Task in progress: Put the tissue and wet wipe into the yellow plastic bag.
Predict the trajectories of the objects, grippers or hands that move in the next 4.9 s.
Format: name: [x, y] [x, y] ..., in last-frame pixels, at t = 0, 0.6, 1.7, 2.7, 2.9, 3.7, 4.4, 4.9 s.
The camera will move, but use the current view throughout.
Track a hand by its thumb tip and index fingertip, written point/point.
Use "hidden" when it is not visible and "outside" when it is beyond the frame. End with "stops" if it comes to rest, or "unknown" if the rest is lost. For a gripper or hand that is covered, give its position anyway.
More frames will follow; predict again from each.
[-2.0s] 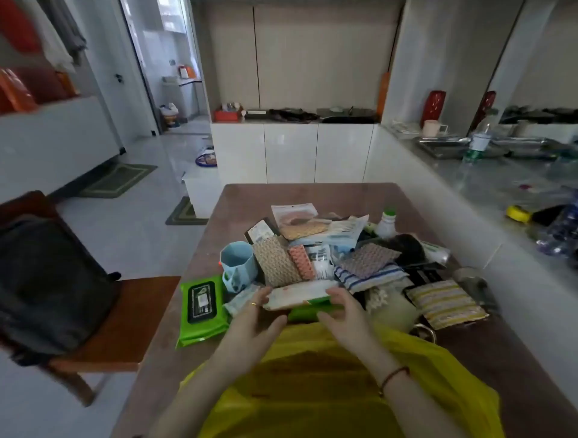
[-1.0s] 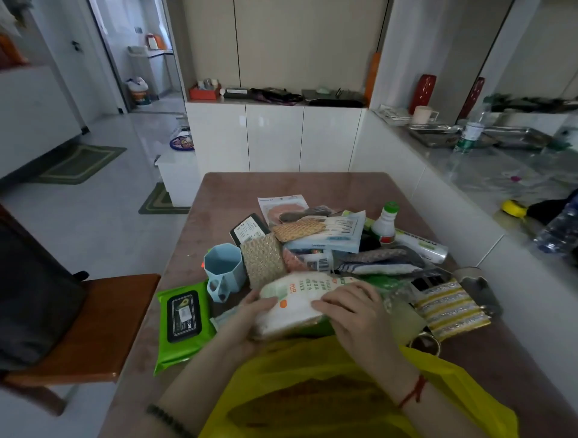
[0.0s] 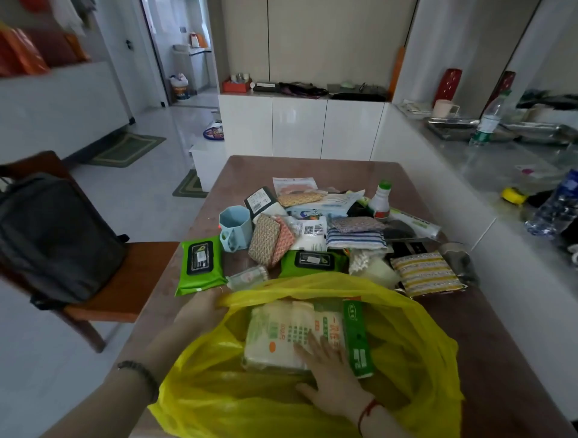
yellow plastic bag: [307, 370] [315, 310] [315, 310] [305, 340] [308, 293] stops
green wet wipes pack: [201, 264] [206, 259] [253, 239] [229, 339] [232, 328] stops
green wet wipes pack: [313, 263] [313, 263] [313, 263] [313, 263] [313, 263] [309, 262] [332, 222] [352, 352]
left hand: [225, 306]/[230, 289] [220, 254]/[205, 236] [220, 265]/[225, 239] [217, 269]/[208, 270] [218, 224]/[221, 237] [297, 257]/[286, 264] [301, 211]/[304, 196] [358, 329]/[344, 323]
right hand: [297, 382]/[295, 337] [252, 255]/[259, 240] [239, 231]/[249, 219] [245, 322]/[248, 323] [283, 237]/[278, 235] [321, 262]/[330, 266] [367, 216]/[379, 222] [366, 362]/[368, 367]

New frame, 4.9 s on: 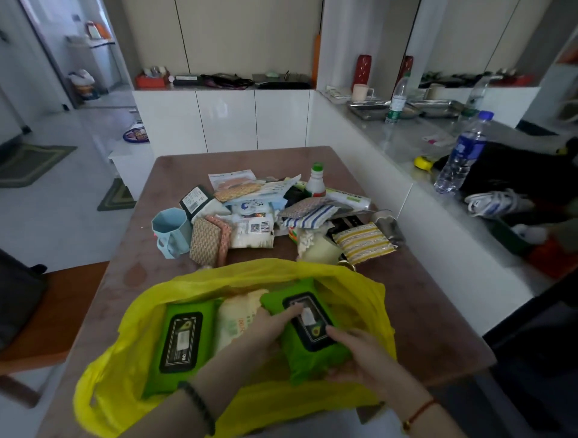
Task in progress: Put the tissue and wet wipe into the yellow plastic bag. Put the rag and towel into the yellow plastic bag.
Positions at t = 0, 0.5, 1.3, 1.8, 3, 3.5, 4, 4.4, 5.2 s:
yellow plastic bag: [244, 348] [244, 348] [244, 348] [244, 348] [244, 348] [244, 348] [244, 348] [244, 348] [263, 343]
green wet wipes pack: [307, 327] [327, 323] [332, 330] stops
beige and pink scouring pads: [210, 241] [210, 241] [211, 237] [216, 221] hidden hidden hidden hidden hidden
gray-purple scouring pad: [303, 208] [303, 208] [303, 208] [303, 208] [300, 230] [297, 225] [277, 242] [240, 319] [205, 328]
blue striped scouring pad: [312, 219] [312, 219] [312, 219] [312, 219] [333, 240] [342, 218] [324, 230] [254, 329] [235, 327]
yellow striped scouring pad: [363, 243] [363, 243] [363, 243] [363, 243] [363, 243] [361, 242] [381, 205] [275, 290] [226, 315]
left hand: [308, 305]/[297, 302] [326, 333]/[309, 301] [203, 233]/[204, 229] [214, 220]/[203, 204] [291, 200]/[326, 218] [324, 210]/[317, 213] [302, 233]/[304, 234] [250, 264]/[267, 270] [174, 258]/[179, 250]
right hand: [320, 333]/[323, 337] [342, 338]/[343, 318] [219, 239]/[234, 220] [224, 216]/[227, 203] [340, 248]/[328, 220] [359, 242]/[360, 212] [393, 200]/[388, 193] [266, 286]/[278, 249] [215, 305]/[241, 287]

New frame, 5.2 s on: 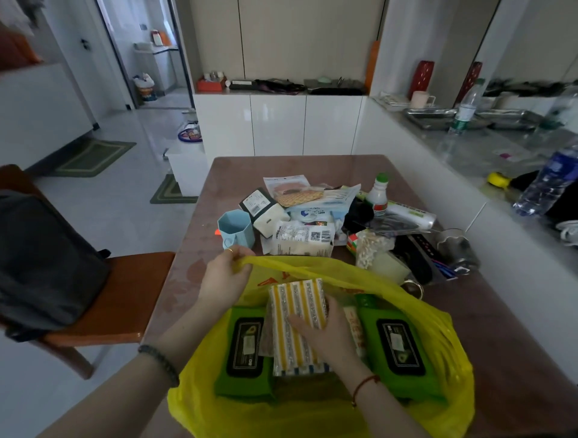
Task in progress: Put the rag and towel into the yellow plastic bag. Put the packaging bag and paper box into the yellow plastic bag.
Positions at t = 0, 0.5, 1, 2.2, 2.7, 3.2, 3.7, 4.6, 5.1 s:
yellow plastic bag: [321, 357] [318, 339] [318, 339] [318, 339] [315, 359] [314, 356] [302, 353] [312, 338] [312, 338]
gray-purple scouring pad: [266, 334] [297, 326] [304, 325] [304, 325] [304, 325] [309, 319] [338, 316] [343, 318] [343, 318]
yellow striped scouring pad: [299, 327] [372, 315] [363, 294] [363, 294] [363, 294] hidden hidden hidden hidden
orange scouring pad: [299, 196] [299, 196] [299, 196] [330, 206] [367, 333] [372, 310] stops
light blue flat packet: [332, 200] [332, 200] [332, 200] [332, 200] [332, 200] [332, 200] [332, 200] [330, 197] [354, 206]
left hand: [250, 262]/[255, 255] [294, 299]/[300, 286] [314, 252]/[318, 238] [330, 203]/[330, 213] [294, 271]/[290, 264] [290, 256]/[291, 257] [298, 268]/[297, 267] [295, 204]/[275, 206] [320, 203]/[322, 199]
right hand: [286, 314]/[308, 298] [359, 304]/[369, 293] [351, 282]/[353, 292] [337, 194]/[345, 179] [362, 314]/[363, 305] [304, 316]/[317, 276] [334, 352]/[321, 326] [341, 194]/[339, 191] [402, 219]/[371, 198]

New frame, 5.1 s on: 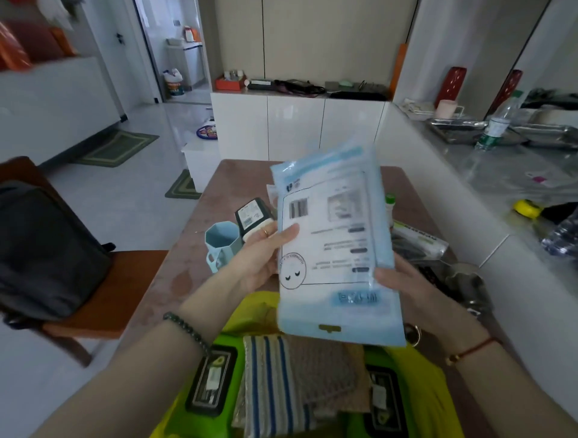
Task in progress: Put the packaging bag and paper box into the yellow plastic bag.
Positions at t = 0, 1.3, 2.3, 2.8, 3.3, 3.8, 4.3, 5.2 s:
light blue flat packet: [334, 244] outside stops
gray eye mask packet: [308, 202] [308, 202] [299, 204] [306, 177] [288, 164] [253, 160] [279, 214] [230, 372]
pink eye mask packet: [289, 197] [289, 197] [290, 192] [281, 177] [259, 159] [216, 155] [230, 171] [232, 368]
thin white printed pouch: hidden [302, 206] [302, 206] [302, 206] [302, 206] [292, 189] [293, 134] [235, 362]
left hand: [301, 232]/[306, 226] [192, 252]/[202, 262] [284, 197]/[268, 199] [287, 183]/[284, 191] [282, 171]/[278, 171] [250, 167]/[244, 169] [262, 196]/[267, 194] [152, 331]/[154, 336]
right hand: [377, 279]/[349, 241] [251, 292]/[244, 276] [299, 210]/[299, 191] [309, 164]/[313, 171] [315, 157]/[315, 169] [310, 183]/[325, 171] [332, 117]/[340, 79] [300, 383]/[267, 364]

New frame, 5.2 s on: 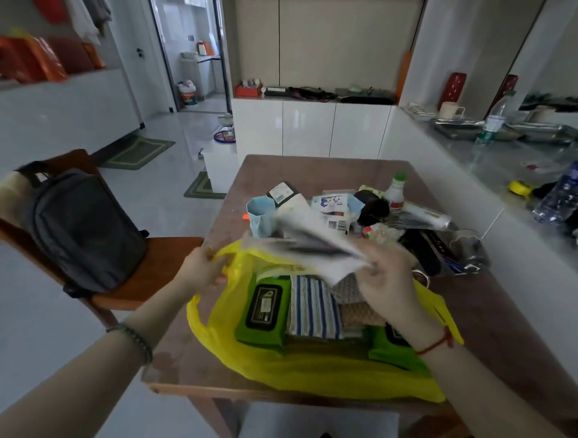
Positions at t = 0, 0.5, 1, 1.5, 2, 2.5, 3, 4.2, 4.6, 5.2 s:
yellow plastic bag: [321, 325] [328, 319] [312, 315] [312, 315] [312, 315] [312, 315] [312, 315] [312, 315] [312, 315] [330, 316]
gray eye mask packet: [307, 248] [311, 274] [326, 276] [326, 276] [326, 276] [326, 276] [326, 276] [326, 276] [326, 276] hidden
pink eye mask packet: [303, 256] [309, 278] hidden hidden hidden hidden hidden hidden hidden hidden
thin white printed pouch: [316, 230] [305, 262] [323, 267] stops
white pack with QR code: [334, 224] [334, 224] [334, 224] [316, 218] [320, 220] [288, 179] [284, 162] [257, 277] [262, 290] [245, 270]
light blue cartoon wipes pack: [336, 204] [336, 204] [336, 204] [336, 204] [336, 204] [325, 208] [345, 179] [406, 272] [358, 260] [275, 262]
left hand: [229, 255]/[228, 261] [235, 211]/[240, 215] [250, 201]/[254, 202] [314, 188]/[310, 189] [306, 179]/[297, 201] [286, 172]/[295, 177] [280, 150]/[292, 159] [263, 261]/[259, 263] [264, 270]/[265, 242] [225, 202]/[234, 203]
right hand: [351, 257]/[332, 240] [336, 272]/[313, 256] [339, 226]/[334, 218] [325, 224]/[322, 202] [324, 214]/[330, 221] [324, 211]/[326, 184] [342, 180]/[355, 161] [406, 265]/[416, 258] [358, 261]/[373, 234] [256, 268]/[287, 249]

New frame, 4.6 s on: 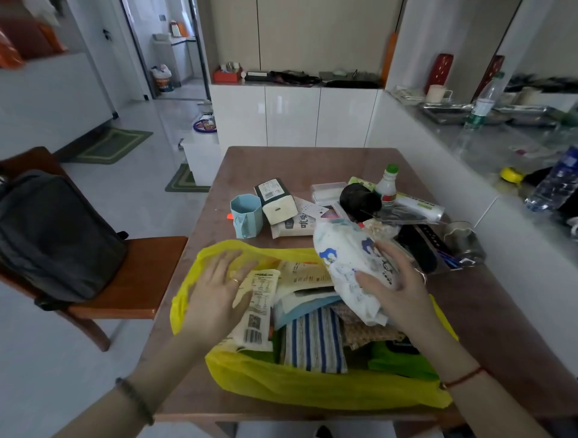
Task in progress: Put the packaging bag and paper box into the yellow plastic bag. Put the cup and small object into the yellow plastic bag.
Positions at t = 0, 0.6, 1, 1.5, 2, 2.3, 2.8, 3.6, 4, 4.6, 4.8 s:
yellow plastic bag: [312, 330] [325, 322] [321, 317] [281, 243] [281, 243] [281, 243] [281, 243] [300, 310] [301, 299] [335, 297] [320, 303]
white pack with QR code: [250, 310] [229, 289] [229, 289] [229, 289] hidden hidden hidden hidden hidden hidden hidden
light blue cartoon wipes pack: [355, 268] [264, 273] [257, 297] stops
dark green and white tissue pack: [275, 200] [275, 200] [275, 200] [275, 200] [275, 200] [280, 191] [358, 169] [414, 291] [414, 289] [443, 257] [443, 257]
left hand: [251, 285]/[251, 253] [202, 214]/[211, 215] [220, 210]/[228, 219] [248, 147]/[250, 153] [269, 159]/[266, 169] [272, 164]/[260, 169] [357, 160]/[336, 161] [414, 266]/[389, 276] [406, 274]/[370, 276] [357, 238]/[346, 229] [330, 232]/[330, 231]
right hand: [356, 272]/[370, 240] [242, 284]/[276, 258] [268, 300]/[265, 278] [320, 194]/[327, 187] [281, 188]/[296, 198] [286, 189]/[294, 193] [393, 181]/[384, 188] [458, 272]/[453, 276] [445, 284]/[449, 288] [526, 232]/[504, 256] [532, 246]/[513, 263]

